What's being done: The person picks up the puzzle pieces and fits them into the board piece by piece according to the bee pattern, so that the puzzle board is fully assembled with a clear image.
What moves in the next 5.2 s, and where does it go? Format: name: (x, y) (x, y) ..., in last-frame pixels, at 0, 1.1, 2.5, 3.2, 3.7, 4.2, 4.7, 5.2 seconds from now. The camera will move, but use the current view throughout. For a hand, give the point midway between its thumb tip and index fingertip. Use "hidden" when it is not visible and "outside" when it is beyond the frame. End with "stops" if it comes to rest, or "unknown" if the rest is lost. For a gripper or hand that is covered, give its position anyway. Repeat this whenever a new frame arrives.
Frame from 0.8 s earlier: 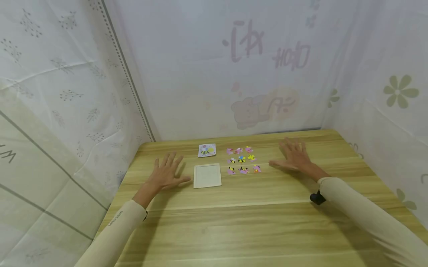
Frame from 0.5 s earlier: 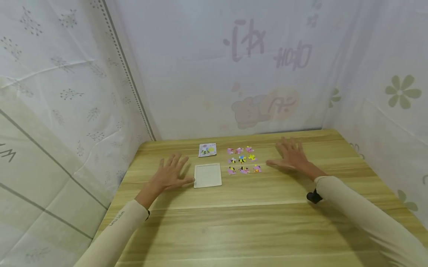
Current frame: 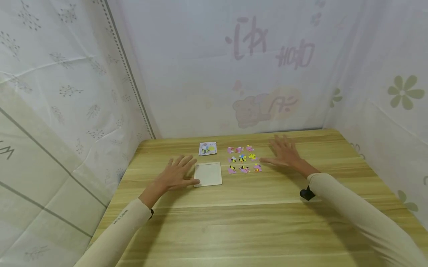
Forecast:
pink corner puzzle piece: (231, 150) (231, 150) (231, 150) (230, 150) (227, 152) (221, 158) (213, 164) (205, 168)
right hand: (263, 150) (243, 150) (227, 151) (226, 151) (223, 152) (217, 159) (209, 164) (201, 168)

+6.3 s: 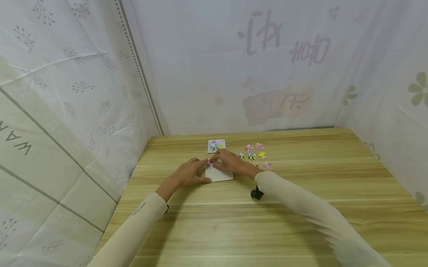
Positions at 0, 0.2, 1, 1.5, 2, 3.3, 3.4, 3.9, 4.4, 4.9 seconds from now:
pink edge puzzle piece with red patch: (249, 148) (249, 148) (249, 147) (249, 147) (249, 148) (233, 157) (231, 158) (224, 162) (219, 164) (218, 163)
right hand: (207, 164) (209, 163) (234, 152) (242, 149) (244, 149) (228, 158) (227, 159) (220, 162) (215, 165) (215, 164)

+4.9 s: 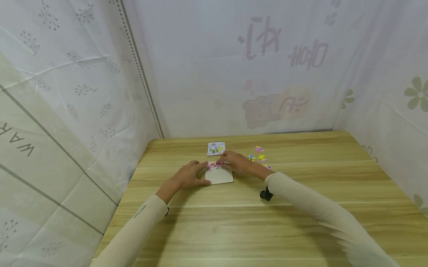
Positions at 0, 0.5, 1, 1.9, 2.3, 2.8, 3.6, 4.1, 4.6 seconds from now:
pink corner puzzle piece with yellow tab: (259, 149) (259, 149) (259, 149) (259, 149) (259, 148) (259, 149) (249, 151) stops
right hand: (215, 166) (213, 167) (213, 167) (242, 149) (253, 149) (253, 151) (244, 153) (243, 152) (245, 149)

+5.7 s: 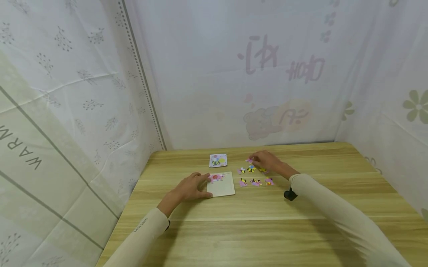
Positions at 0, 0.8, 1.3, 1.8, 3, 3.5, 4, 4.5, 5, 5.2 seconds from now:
pink corner puzzle piece with yellow tab: (249, 161) (249, 162) (247, 165) (239, 169) (229, 177) stops
right hand: (247, 160) (245, 163) (243, 165) (236, 170) (225, 178) (224, 178) (223, 177) (222, 178) (231, 171) (235, 172)

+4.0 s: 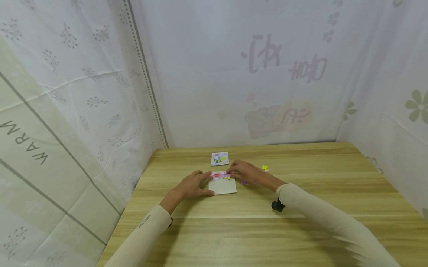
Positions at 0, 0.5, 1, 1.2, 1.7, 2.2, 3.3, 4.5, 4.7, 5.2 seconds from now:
pink puzzle piece with white bee wing: (244, 169) (244, 169) (244, 169) (243, 169) (242, 170) (239, 172) (232, 175) (216, 179) stops
right hand: (225, 176) (224, 177) (233, 169) (237, 170) (237, 171) (235, 172) (227, 175) (212, 182) stops

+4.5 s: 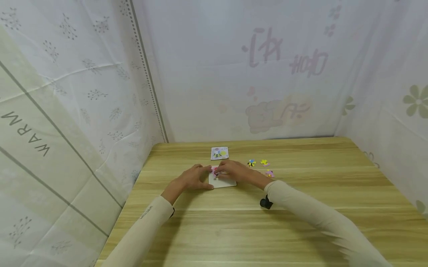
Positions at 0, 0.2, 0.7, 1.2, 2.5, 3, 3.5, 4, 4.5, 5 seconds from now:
blue, yellow and black puzzle piece: (251, 162) (251, 162) (251, 162) (251, 162) hidden (251, 162) (249, 163) (246, 164) (239, 168) (227, 174)
right hand: (212, 176) (211, 177) (209, 177) (209, 179) (233, 166) (246, 164) (243, 166) (242, 166) (235, 168) (225, 174)

